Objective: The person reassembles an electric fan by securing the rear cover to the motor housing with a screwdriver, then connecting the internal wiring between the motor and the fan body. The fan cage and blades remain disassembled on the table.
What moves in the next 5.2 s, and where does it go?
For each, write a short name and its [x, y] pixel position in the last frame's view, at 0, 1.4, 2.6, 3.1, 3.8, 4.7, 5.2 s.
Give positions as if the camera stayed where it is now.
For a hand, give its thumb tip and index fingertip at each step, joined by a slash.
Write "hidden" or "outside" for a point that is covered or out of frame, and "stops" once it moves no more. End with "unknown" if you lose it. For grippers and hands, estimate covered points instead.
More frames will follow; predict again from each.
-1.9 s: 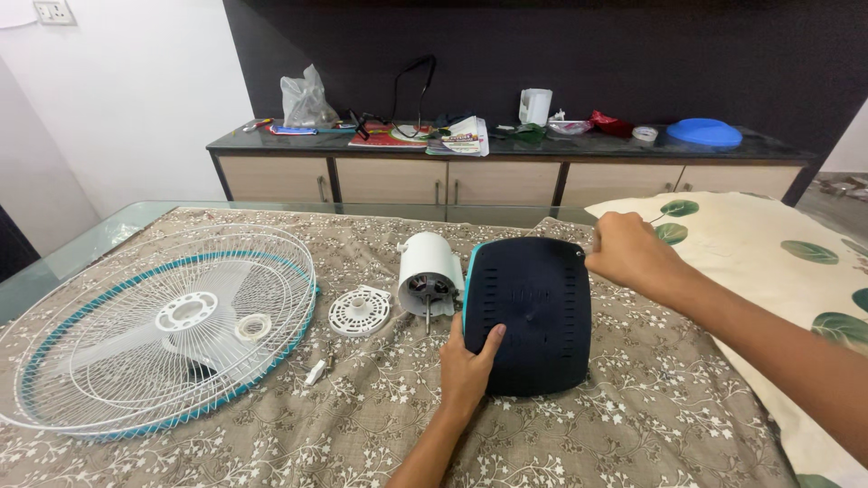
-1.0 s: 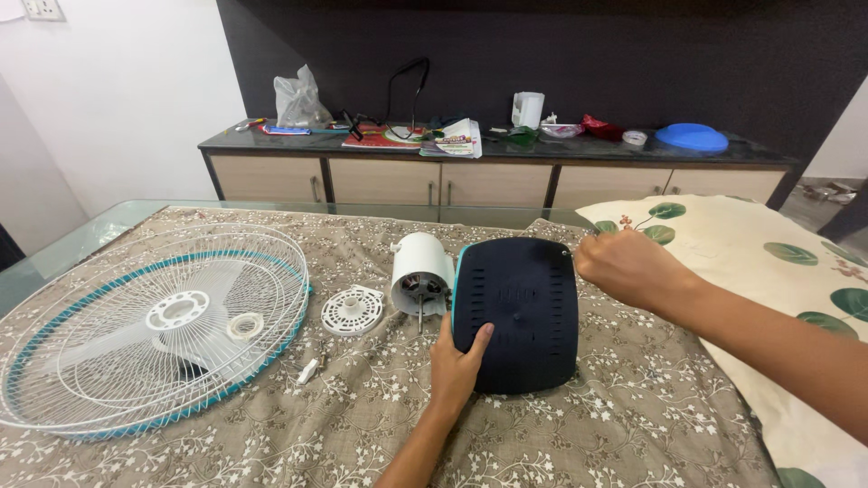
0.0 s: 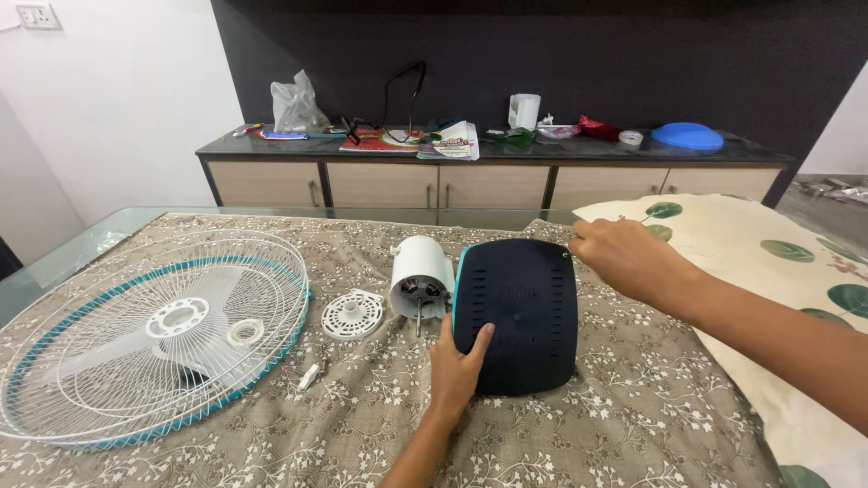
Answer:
green-handled screwdriver: [575, 253] [578, 250] [576, 254] [641, 323] [675, 363] [602, 338] [494, 259]
small silver screw: hidden hidden hidden hidden hidden [572, 327] [468, 259]
left hand: [490, 325]/[473, 317] [487, 323]/[473, 316] [491, 327]/[473, 314] [469, 324]/[474, 319] [466, 322]/[473, 321] [476, 323]/[473, 318] [474, 321]/[470, 325]
right hand: [598, 252]/[584, 246] [591, 256]/[594, 255] [581, 256]/[595, 258] [619, 327]/[635, 323] [661, 381]/[658, 370] [577, 336]/[579, 327] [474, 263]/[477, 257]

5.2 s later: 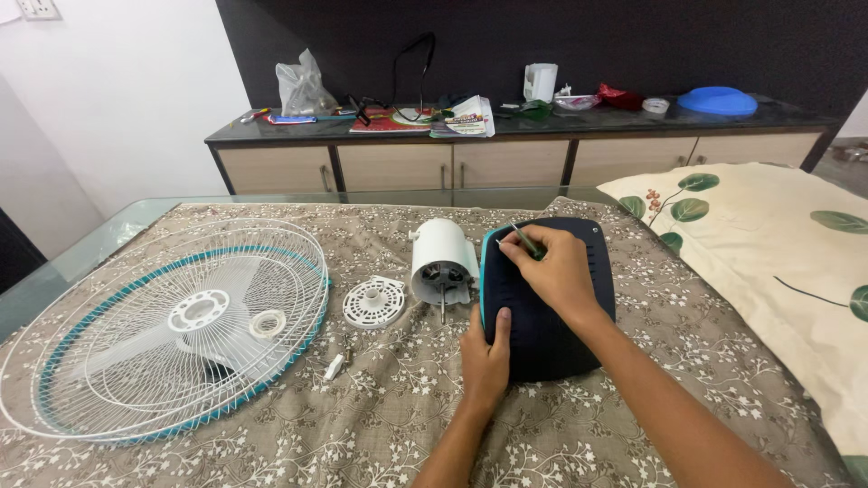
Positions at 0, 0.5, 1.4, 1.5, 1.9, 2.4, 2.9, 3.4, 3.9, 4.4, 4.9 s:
green-handled screwdriver: [528, 243] [524, 233] [530, 249] [528, 249] [527, 248] [519, 245] [511, 243] [508, 244] stops
right hand: [506, 247]/[509, 241] [506, 241]/[513, 244] [530, 257]/[534, 248] [528, 255]/[530, 245] [525, 256]/[526, 243] [527, 253]/[524, 242] [512, 244]/[534, 249] [531, 251]/[526, 244] [506, 252]/[518, 231] [521, 249]/[524, 248] [529, 250]/[526, 247]

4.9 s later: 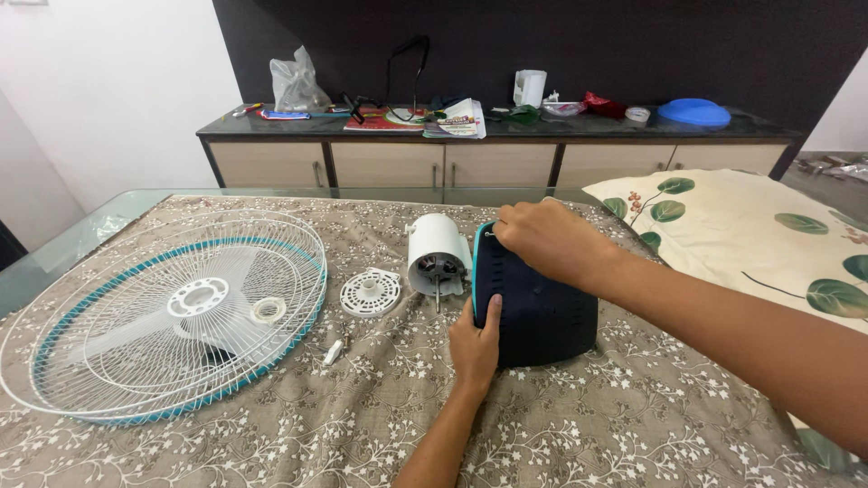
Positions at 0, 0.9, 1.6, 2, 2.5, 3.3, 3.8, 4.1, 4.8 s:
right hand: [520, 237]/[518, 235] [522, 245]/[521, 222] [503, 226]/[520, 234] [523, 241]/[517, 231] [513, 245]/[517, 236] [511, 241]/[517, 237] [503, 235]/[528, 231] [508, 226]/[523, 239] [523, 242]/[520, 237]

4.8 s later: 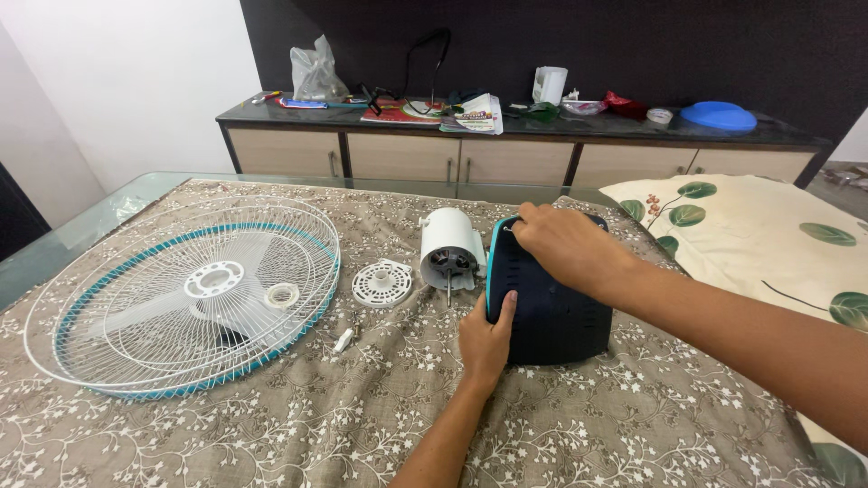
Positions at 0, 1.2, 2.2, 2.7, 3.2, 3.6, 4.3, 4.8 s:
green-handled screwdriver: [513, 230] [512, 227] [520, 225] [518, 227] [525, 233] [607, 283] [723, 331] [690, 339]
right hand: [539, 239]/[536, 234] [535, 230]/[528, 221] [547, 227]/[547, 227] [527, 232]/[544, 234] [532, 231]/[545, 251] [595, 295]/[602, 290] [705, 341]/[708, 339] [676, 348]/[680, 342]

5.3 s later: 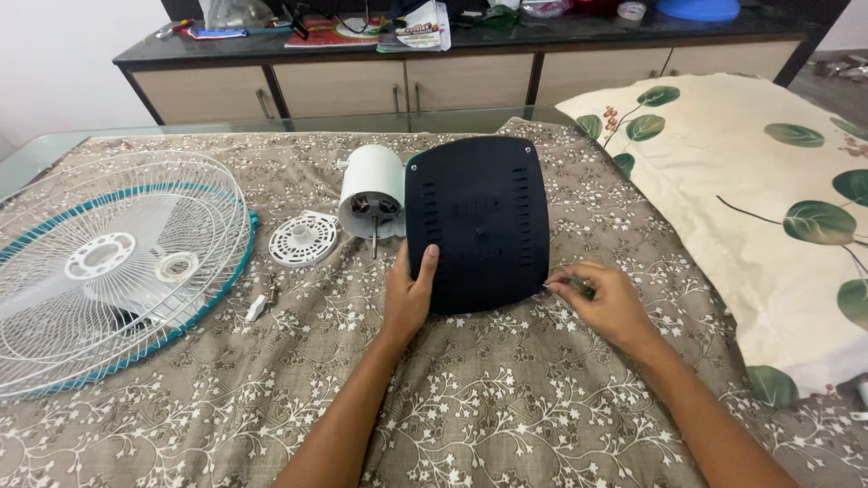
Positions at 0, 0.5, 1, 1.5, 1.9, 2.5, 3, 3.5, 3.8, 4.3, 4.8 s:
green-handled screwdriver: [580, 286] [563, 298] [560, 297] [559, 296] [550, 297] [550, 295] [581, 296] [573, 299] [575, 298] [574, 297] [561, 292]
right hand: [555, 294]/[550, 292] [544, 297]/[540, 286] [547, 298]/[539, 288] [547, 296]/[542, 287] [544, 299]/[542, 286] [542, 294]/[537, 283] [582, 306]/[575, 296] [576, 308]/[568, 295] [577, 308]/[570, 295] [575, 309]/[573, 295] [588, 309]/[568, 291]

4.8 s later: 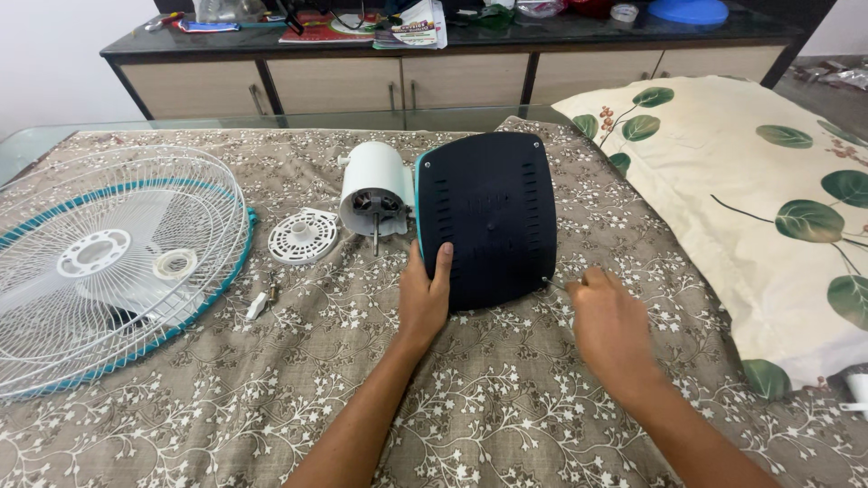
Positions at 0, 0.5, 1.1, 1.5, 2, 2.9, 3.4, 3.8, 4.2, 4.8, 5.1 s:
right hand: [591, 304]/[571, 286] [565, 291]/[577, 290] [560, 283]/[575, 292] [568, 290]/[571, 279] [563, 283]/[569, 290] [559, 289]/[570, 300] [560, 300]/[573, 290] [563, 293]/[562, 284] [557, 290]/[565, 317] [566, 296]/[573, 288] [558, 292]/[567, 292]

